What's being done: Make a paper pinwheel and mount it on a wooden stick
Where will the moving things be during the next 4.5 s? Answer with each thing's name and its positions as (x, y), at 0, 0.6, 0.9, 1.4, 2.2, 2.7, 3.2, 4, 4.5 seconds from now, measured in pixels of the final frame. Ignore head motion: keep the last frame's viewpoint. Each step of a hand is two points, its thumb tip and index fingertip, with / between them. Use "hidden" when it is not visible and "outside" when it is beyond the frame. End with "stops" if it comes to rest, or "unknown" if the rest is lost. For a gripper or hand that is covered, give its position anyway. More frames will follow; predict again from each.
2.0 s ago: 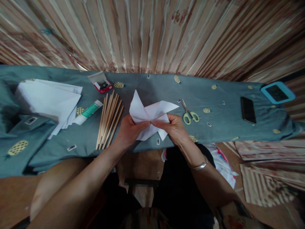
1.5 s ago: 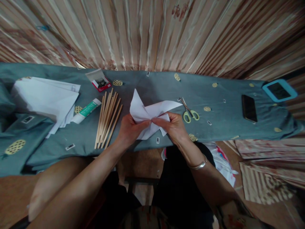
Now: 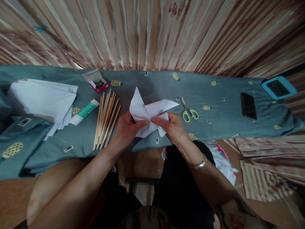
left hand: (151, 121)/(147, 115) (152, 121)/(147, 115) (151, 121)/(146, 114) (151, 121)/(146, 115) (151, 120)/(146, 116) (151, 121)/(146, 117) (151, 121)/(145, 112) (133, 129)/(139, 115) (137, 133)/(139, 111)

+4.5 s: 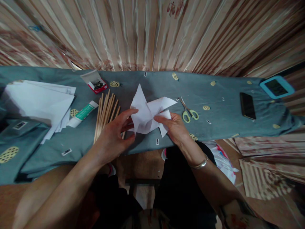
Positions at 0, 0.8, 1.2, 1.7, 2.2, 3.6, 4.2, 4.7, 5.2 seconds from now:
left hand: (137, 135)/(139, 112) (143, 123)/(142, 124) (145, 122)/(142, 123) (145, 121)/(141, 124) (145, 122)/(142, 124) (151, 125)/(140, 104) (154, 121)/(151, 117) (151, 120)/(147, 116) (149, 118)/(144, 116)
right hand: (153, 117)/(156, 117) (149, 122)/(152, 121) (150, 123)/(151, 121) (149, 123)/(150, 121) (149, 125)/(149, 120) (156, 117)/(157, 116) (154, 117)/(156, 117) (151, 118)/(155, 120) (151, 118)/(154, 122)

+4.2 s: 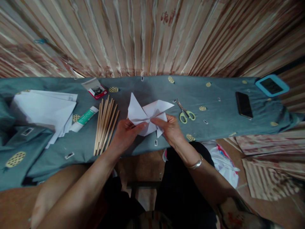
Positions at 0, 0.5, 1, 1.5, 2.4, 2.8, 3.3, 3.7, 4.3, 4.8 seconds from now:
white paper pinwheel: (149, 118) (147, 119) (146, 118) (144, 115) (127, 105) (129, 108) (96, 97) (23, 96) outside outside
left hand: (150, 124)/(149, 120) (148, 122)/(145, 119) (146, 121)/(142, 119) (143, 117)/(139, 113) (128, 107)/(125, 105) (130, 109)/(126, 108) (98, 98)/(92, 96) (25, 96)/(12, 90) outside outside
right hand: (150, 119)/(153, 119) (148, 121)/(152, 122) (148, 121)/(151, 124) (162, 109)/(156, 112) (137, 122)/(135, 117) (133, 124)/(132, 118) (137, 123)/(136, 119) (129, 113)/(127, 114) (98, 91)/(98, 93) (96, 89)/(96, 93)

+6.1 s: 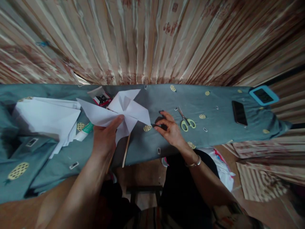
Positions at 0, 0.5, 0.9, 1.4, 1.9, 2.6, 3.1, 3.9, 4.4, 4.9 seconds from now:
white paper pinwheel: (123, 114) (127, 116) (133, 118) (136, 120) (143, 125) (145, 126) stops
small metal thumbtack: (153, 125) (160, 122) (161, 122) (163, 122) (147, 130) stops
left hand: (126, 116)/(117, 118) (128, 118)/(122, 116) (134, 120)/(129, 116) (136, 122)/(131, 118) (144, 129)/(139, 125) (146, 130)/(142, 126) (146, 130)/(142, 125) (148, 130)/(140, 123) stops
right hand: (156, 127)/(156, 126) (162, 123)/(160, 123) (158, 128)/(156, 129) (163, 124)/(162, 125) (149, 131)/(147, 132) (149, 131)/(148, 133) stops

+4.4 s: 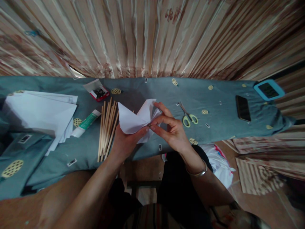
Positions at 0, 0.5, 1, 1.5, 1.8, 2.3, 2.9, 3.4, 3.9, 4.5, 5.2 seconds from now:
white paper pinwheel: (147, 122) (147, 122) (142, 119) (144, 120) (148, 122) (152, 123) (156, 120) (156, 122) (156, 121) (155, 124) (153, 125)
small metal thumbtack: (150, 125) (149, 126) (167, 116) hidden hidden hidden hidden hidden hidden hidden hidden
left hand: (150, 127)/(141, 119) (149, 126)/(141, 119) (143, 121)/(136, 116) (144, 122)/(138, 118) (149, 125)/(143, 119) (153, 126)/(146, 120) (150, 135)/(143, 114) (145, 130)/(147, 130) (138, 127)/(144, 121) (147, 130)/(148, 129) (147, 127)/(147, 128)
right hand: (151, 127)/(151, 128) (150, 128)/(150, 128) (166, 117)/(166, 118) (168, 113)/(166, 109) (155, 126)/(154, 123) (153, 127)/(154, 123) (157, 120)/(157, 118) (157, 124)/(158, 121) (157, 123)/(158, 120) (156, 126)/(157, 123) (155, 128)/(157, 126)

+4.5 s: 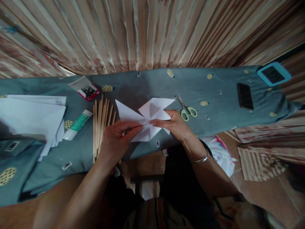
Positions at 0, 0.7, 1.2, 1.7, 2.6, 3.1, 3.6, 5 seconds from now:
white paper pinwheel: (149, 121) (147, 122) (148, 122) (150, 117) (146, 122) (145, 122) (142, 120) (145, 123)
left hand: (141, 128)/(142, 126) (141, 125)/(141, 126) (141, 125)/(142, 126) (145, 126)/(117, 96) (147, 125)/(141, 122) (145, 124)/(139, 121) (143, 123)/(138, 120) (147, 125)/(141, 122)
right hand: (150, 123)/(152, 120) (149, 125)/(152, 122) (149, 125)/(151, 122) (150, 119)/(153, 116) (146, 127)/(149, 123) (145, 127)/(148, 124) (153, 118)/(151, 113) (161, 117)/(153, 113)

